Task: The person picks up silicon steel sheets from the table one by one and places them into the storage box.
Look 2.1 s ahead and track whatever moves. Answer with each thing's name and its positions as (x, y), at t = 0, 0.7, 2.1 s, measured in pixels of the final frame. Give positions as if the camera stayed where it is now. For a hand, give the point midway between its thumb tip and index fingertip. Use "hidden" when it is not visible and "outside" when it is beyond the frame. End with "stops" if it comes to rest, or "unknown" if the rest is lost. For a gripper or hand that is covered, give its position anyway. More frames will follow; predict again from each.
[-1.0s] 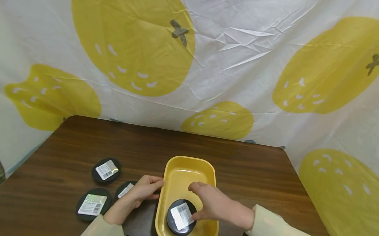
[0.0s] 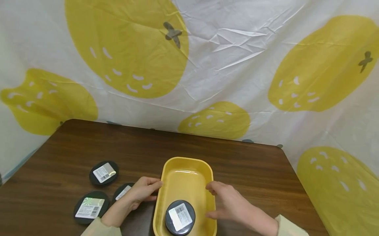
right hand: (202, 195) (215, 199) (243, 212)

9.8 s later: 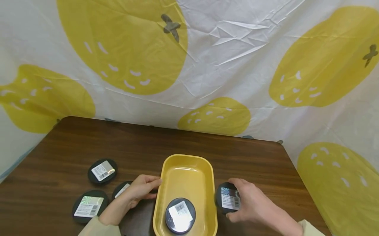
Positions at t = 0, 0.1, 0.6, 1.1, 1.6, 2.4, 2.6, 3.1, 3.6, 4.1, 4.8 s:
black round disc stack with label: (229, 198) (226, 197) (215, 197) (205, 197) (193, 199) (182, 203) (179, 205) (178, 208) stops
right hand: (222, 192) (219, 192) (209, 191) (201, 191) (190, 193) (179, 198) (177, 199) (176, 202) stops

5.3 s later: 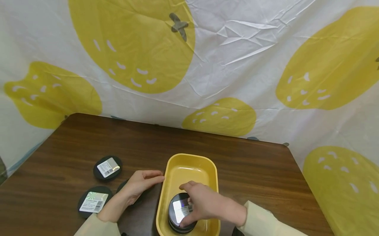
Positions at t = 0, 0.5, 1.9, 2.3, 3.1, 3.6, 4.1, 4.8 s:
left hand: (162, 171) (161, 171) (153, 170) (150, 171) (140, 175) (135, 178) (135, 181) (136, 185)
right hand: (178, 199) (184, 187) (197, 170) (200, 167) (211, 159) (211, 162) (211, 165) (211, 167)

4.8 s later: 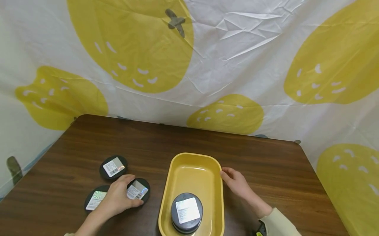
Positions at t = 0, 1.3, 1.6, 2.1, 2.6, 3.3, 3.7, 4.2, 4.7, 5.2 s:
smaller black round disc stack with label: (137, 192) (137, 192) (140, 191) (149, 175) (161, 170) (177, 164) (184, 165) (187, 168) (191, 169) (192, 169)
left hand: (140, 184) (141, 187) (143, 185) (151, 171) (163, 165) (177, 160) (184, 161) (187, 164) (191, 164) (193, 165)

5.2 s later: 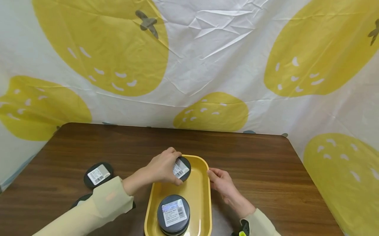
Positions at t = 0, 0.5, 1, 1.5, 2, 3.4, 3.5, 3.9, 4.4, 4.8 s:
smaller black round disc stack with label: (178, 170) (178, 171) (179, 171) (181, 173) (185, 174) (182, 181) stops
left hand: (180, 166) (178, 167) (180, 168) (182, 170) (185, 172) (183, 178) stops

